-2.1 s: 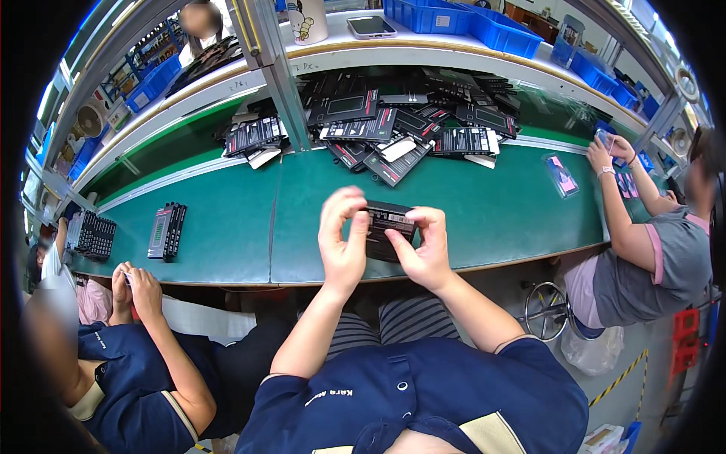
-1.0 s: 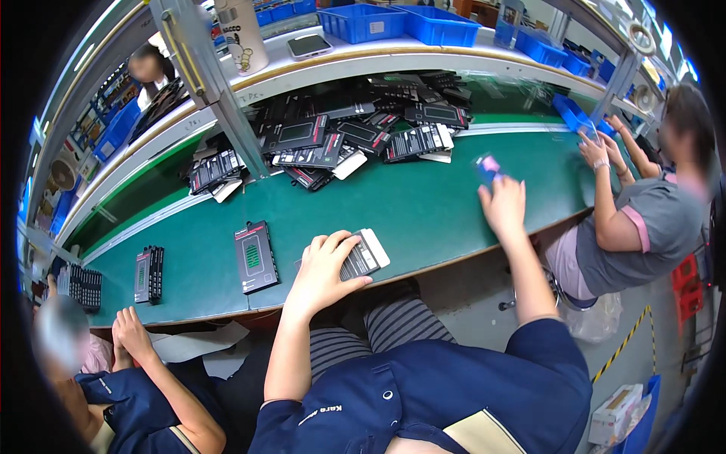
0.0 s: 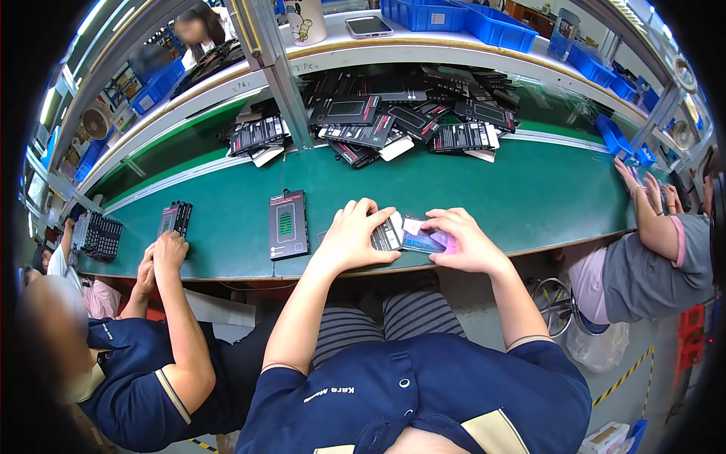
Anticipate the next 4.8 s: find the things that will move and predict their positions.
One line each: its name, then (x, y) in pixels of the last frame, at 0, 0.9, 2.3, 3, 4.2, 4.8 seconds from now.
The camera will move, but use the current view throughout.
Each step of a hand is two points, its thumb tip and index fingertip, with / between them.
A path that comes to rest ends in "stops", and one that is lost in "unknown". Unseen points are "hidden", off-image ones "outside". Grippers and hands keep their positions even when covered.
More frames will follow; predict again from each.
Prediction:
black retail box: (370, 235) (383, 219) (281, 225) stops
black retail box: (345, 110) (345, 110) (381, 177) (413, 227) (390, 221) (375, 226)
black retail box: (357, 132) (357, 132) (355, 181) (377, 181) stops
left hand: (394, 257)/(391, 212) (372, 196)/(358, 188) (394, 235)/(362, 197) (398, 250)/(400, 217) (388, 204)/(365, 192) (346, 209)/(339, 191)
right hand: (438, 260)/(427, 225) (400, 202)/(400, 194) (423, 233)/(425, 214) (541, 193)/(551, 188) (405, 207)/(400, 196) (371, 253)/(395, 249)

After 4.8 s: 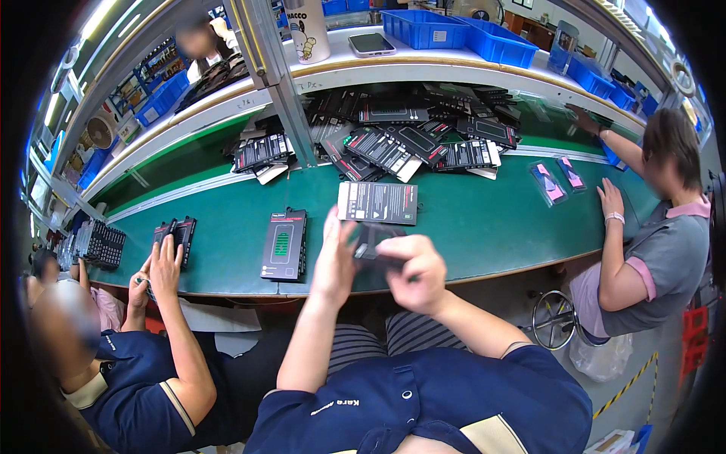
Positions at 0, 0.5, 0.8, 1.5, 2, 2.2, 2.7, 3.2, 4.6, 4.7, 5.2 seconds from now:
black retail box: (377, 246) (279, 243) (279, 243) (279, 243) (279, 243) (279, 243) hidden hidden hidden hidden hidden
black retail box: (378, 202) (350, 238) (379, 257) (385, 257) (381, 245) (380, 247) (288, 243) (162, 256) stops
black retail box: (383, 153) (383, 153) (383, 153) (383, 153) (383, 153) (383, 153) (383, 153) (387, 161) (389, 213) (388, 227) (386, 233)
left hand: (348, 229)/(341, 211) (355, 252)/(339, 227) (400, 279)/(402, 245) (405, 274)/(393, 225) (364, 222)/(354, 219) (363, 225)/(350, 220) (277, 239)/(264, 209) (377, 211)/(395, 178) (422, 224)/(369, 196) (407, 219)/(366, 207) (383, 203)/(369, 204)
right hand: (373, 273)/(397, 269) (447, 185)/(446, 184) (524, 196)/(538, 187) (424, 265)/(415, 233) (393, 225)/(392, 217) (390, 227)/(401, 216) (363, 239)/(356, 221) (463, 225)/(462, 209) (419, 210)/(405, 194) (408, 207)/(391, 198) (408, 210)/(417, 199)

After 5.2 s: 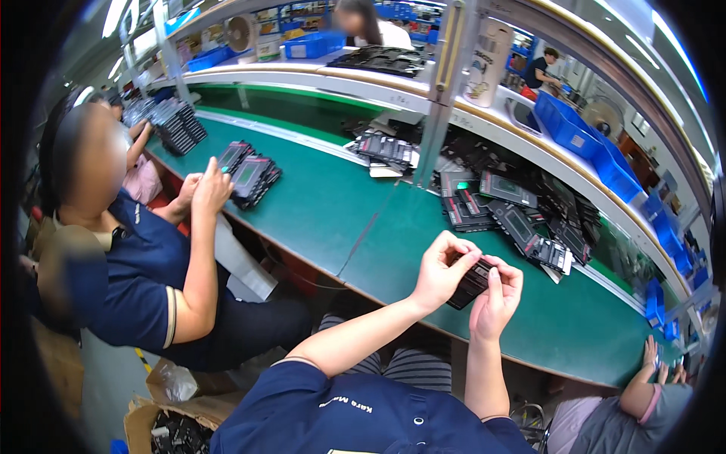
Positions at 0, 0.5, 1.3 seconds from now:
black retail box: (468, 281) (400, 249) (325, 223)
left hand: (477, 255)/(466, 250) (406, 248)/(389, 219) (229, 366)/(217, 361)
right hand: (491, 272)/(502, 268) (406, 302)/(421, 305) (398, 306)/(407, 306)

